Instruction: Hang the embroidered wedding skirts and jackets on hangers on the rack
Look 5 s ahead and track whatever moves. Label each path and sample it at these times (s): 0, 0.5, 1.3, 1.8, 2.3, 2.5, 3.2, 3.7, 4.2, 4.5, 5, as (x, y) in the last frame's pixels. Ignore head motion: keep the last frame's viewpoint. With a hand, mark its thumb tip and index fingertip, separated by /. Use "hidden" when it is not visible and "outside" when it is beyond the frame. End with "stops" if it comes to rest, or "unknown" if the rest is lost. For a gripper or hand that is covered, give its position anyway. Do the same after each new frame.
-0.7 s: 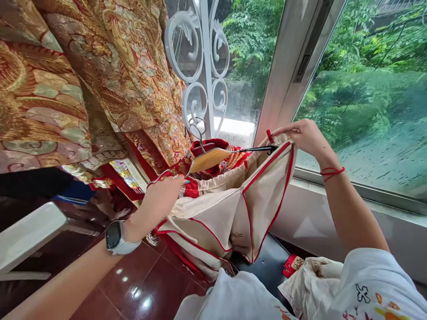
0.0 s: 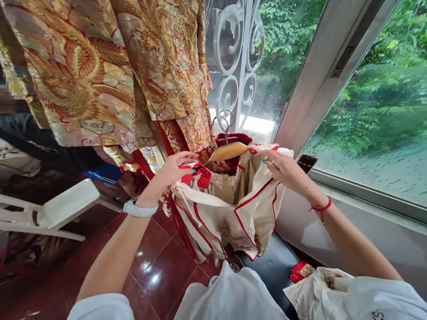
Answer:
cream skirt with red trim: (227, 206) (217, 208) (215, 206) (218, 207) (220, 204) (220, 205) (218, 203) stops
left hand: (196, 169)/(197, 159) (165, 142)/(154, 143) (202, 153)/(212, 147) (196, 170)/(197, 158) (207, 189)/(194, 173) (209, 203)/(193, 189) (230, 224)/(229, 211) (233, 221)/(233, 209) (237, 219)/(239, 219) (235, 220)/(236, 216) (229, 218)/(232, 221)
right hand: (267, 163)/(254, 156) (249, 154)/(243, 154) (245, 158)/(242, 157) (245, 186)/(240, 170) (236, 201)/(234, 193) (236, 200)/(236, 196) (237, 196)/(239, 194) (237, 195)/(239, 196) (241, 215)/(239, 217) (239, 212)/(234, 219) (234, 185)/(231, 194)

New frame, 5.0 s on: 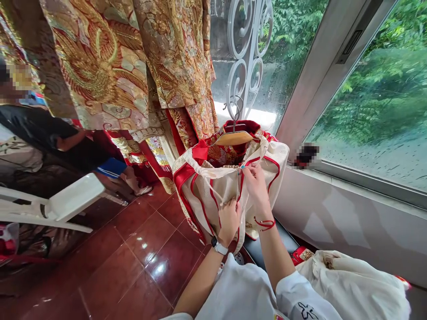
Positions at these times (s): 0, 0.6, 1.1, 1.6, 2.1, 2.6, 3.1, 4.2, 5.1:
cream skirt with red trim: (227, 187) (231, 188) (230, 180) (229, 172) (228, 188) (223, 191) (224, 191) (228, 189) (235, 166)
left hand: (236, 203)/(238, 206) (197, 161)/(189, 172) (186, 147)/(185, 157) (216, 138)/(209, 154) (210, 170)/(210, 174) (241, 191)/(237, 182) (240, 196)/(243, 194) (203, 169)/(211, 162) (210, 140)/(207, 150)
right hand: (243, 168)/(240, 178) (269, 136)/(273, 145) (264, 136)/(272, 147) (262, 141)/(266, 154) (245, 172)/(242, 165) (246, 184)/(238, 183) (242, 189)/(239, 183) (265, 152)/(261, 143) (261, 136)/(270, 139)

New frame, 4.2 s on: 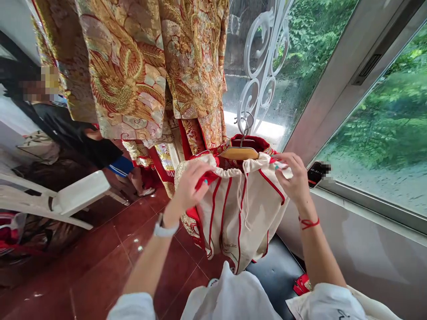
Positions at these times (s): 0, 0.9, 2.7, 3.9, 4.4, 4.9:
cream skirt with red trim: (234, 206) (243, 183) (240, 201) (235, 203) (232, 205) (235, 205)
left hand: (210, 183)/(218, 176) (220, 155)/(215, 163) (214, 165)/(208, 167) (223, 182)/(214, 186) (229, 204)/(233, 196) (259, 228)/(262, 236)
right hand: (275, 170)/(271, 161) (271, 153)/(280, 157) (269, 155)/(285, 161) (270, 152)/(280, 160) (250, 183)/(251, 178) (254, 196)/(253, 199)

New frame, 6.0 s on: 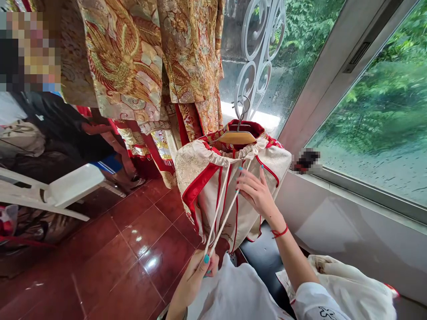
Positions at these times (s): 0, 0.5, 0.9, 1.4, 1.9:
left hand: (207, 255)/(205, 274) (237, 256)/(225, 272) (213, 248)/(223, 260) (213, 211)/(215, 199) (241, 174)/(243, 181)
right hand: (243, 190)/(237, 191) (232, 186)/(227, 183) (226, 186)/(236, 188) (249, 180)/(240, 183) (247, 184)/(235, 185)

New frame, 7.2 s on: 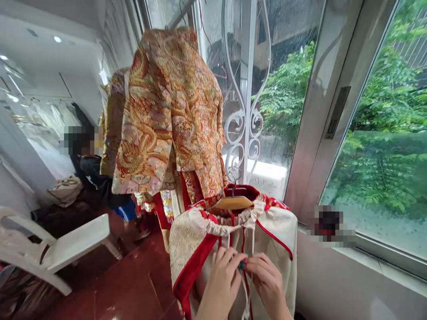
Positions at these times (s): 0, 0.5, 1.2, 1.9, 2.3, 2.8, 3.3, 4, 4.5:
cream skirt with red trim: (234, 253) (235, 266) (237, 286) (238, 280) (240, 278) (237, 283) (239, 290) (237, 285) (235, 280)
left hand: (233, 269)/(248, 259) (240, 271)/(246, 248) (103, 270)/(81, 265) (229, 246)/(232, 243) (242, 249)/(246, 253) (225, 240)/(228, 228) (237, 229)/(240, 215) (230, 226)/(232, 227) (217, 232)/(217, 233)
right hand: (249, 268)/(242, 271) (252, 280)/(242, 282) (288, 228)/(288, 243) (243, 235)/(246, 231) (254, 236)/(254, 235) (269, 237)/(265, 238) (238, 227)/(240, 231) (242, 223)/(236, 227) (263, 224)/(261, 229)

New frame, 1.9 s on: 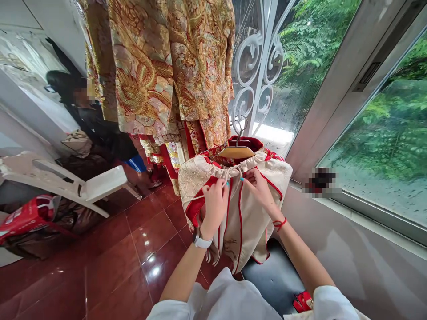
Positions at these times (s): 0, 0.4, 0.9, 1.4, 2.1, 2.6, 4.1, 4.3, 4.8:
cream skirt with red trim: (232, 206) (234, 205) (232, 207) (233, 210) (231, 207) (231, 205) (218, 204) (220, 203) (230, 201)
left hand: (228, 185)/(230, 183) (239, 185)/(242, 188) (225, 178)/(228, 170) (236, 170)/(240, 161) (229, 169)/(232, 170) (218, 173)/(218, 175) (183, 148)/(179, 152) (189, 151)/(189, 150) (245, 149)/(246, 153)
right hand: (240, 177)/(244, 176) (250, 179)/(250, 178) (263, 180)/(259, 182) (237, 168)/(238, 173) (241, 166)/(236, 170) (260, 167)/(257, 173) (275, 168)/(275, 171) (277, 164)/(276, 168) (264, 156)/(263, 160)

